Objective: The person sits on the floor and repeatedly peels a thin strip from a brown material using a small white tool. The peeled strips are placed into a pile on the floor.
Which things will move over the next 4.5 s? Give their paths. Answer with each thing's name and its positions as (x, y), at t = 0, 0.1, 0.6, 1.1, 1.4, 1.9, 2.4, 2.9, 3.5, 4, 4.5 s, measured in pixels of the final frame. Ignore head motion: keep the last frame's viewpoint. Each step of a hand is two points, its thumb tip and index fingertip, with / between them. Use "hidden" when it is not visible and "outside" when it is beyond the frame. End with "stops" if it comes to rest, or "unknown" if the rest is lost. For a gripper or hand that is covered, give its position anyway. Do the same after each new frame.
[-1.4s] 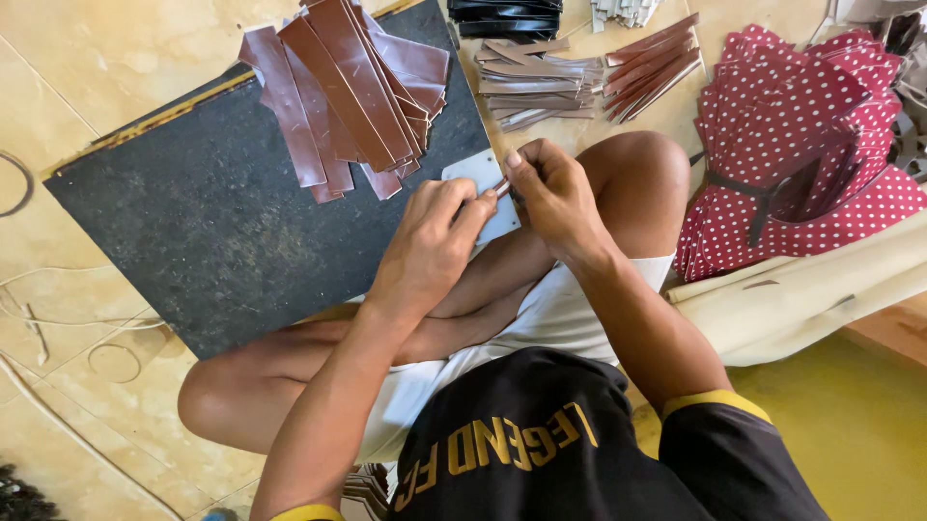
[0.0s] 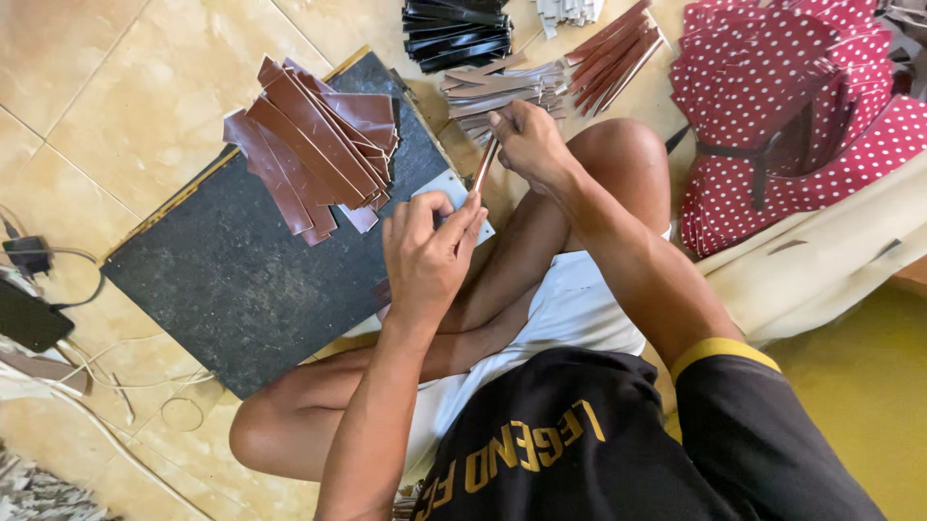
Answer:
brown leather strip: (484, 164) (497, 151) (643, 73) hidden hidden hidden hidden hidden hidden hidden hidden
brown leather strip: hidden hidden hidden hidden (411, 160) (438, 206) (441, 204) (444, 201) (457, 185) (466, 182) (471, 175)
left hand: (483, 215)/(479, 192) (484, 217)/(481, 188) (339, 146)/(290, 126) (328, 144)/(309, 146) (401, 180)/(391, 180) (433, 229)/(421, 205) (435, 225)/(429, 200) (428, 233)/(434, 207) (448, 216)/(446, 198) (455, 209)/(445, 195) (462, 206)/(449, 199)
right hand: (488, 115)/(496, 132) (512, 93)/(517, 114) (685, 30)/(684, 35) (673, 14)/(681, 9) (656, 94)/(659, 91) (456, 199)/(445, 179) (465, 193)/(449, 183) (498, 205)/(453, 193) (468, 157)/(477, 168) (474, 140)/(484, 159) (479, 130)/(490, 146)

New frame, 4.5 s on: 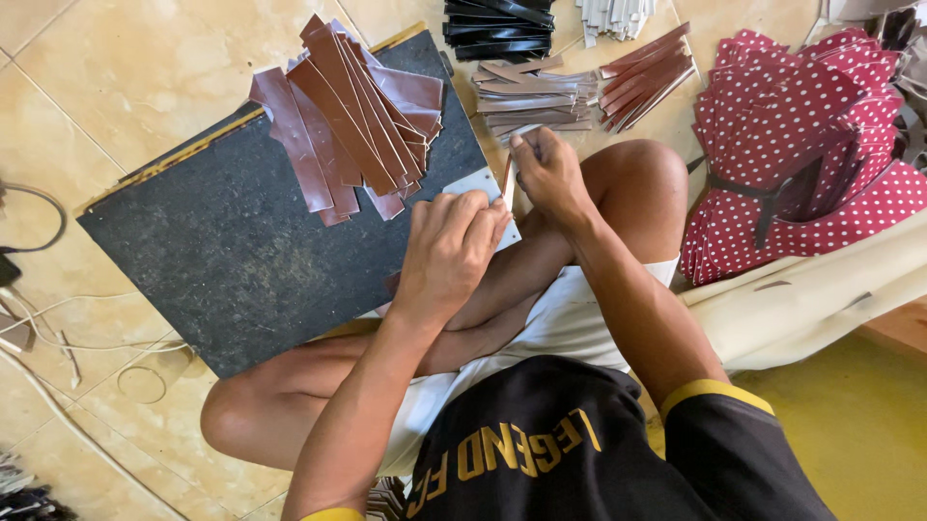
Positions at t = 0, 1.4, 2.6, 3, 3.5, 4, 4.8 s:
brown leather strip: hidden (481, 216) (497, 193) (503, 188) (504, 181) (513, 153) (644, 73)
left hand: (510, 218)/(499, 210) (477, 236)/(471, 214) (495, 217)/(487, 211) (499, 219)/(490, 210) (505, 217)/(493, 214) (505, 224)/(500, 206) (337, 130)/(294, 102)
right hand: (516, 137)/(522, 155) (502, 217)/(492, 204) (511, 165)/(514, 180) (508, 155)/(512, 165) (505, 145)/(508, 157) (553, 101)/(549, 113) (685, 49)/(683, 45)

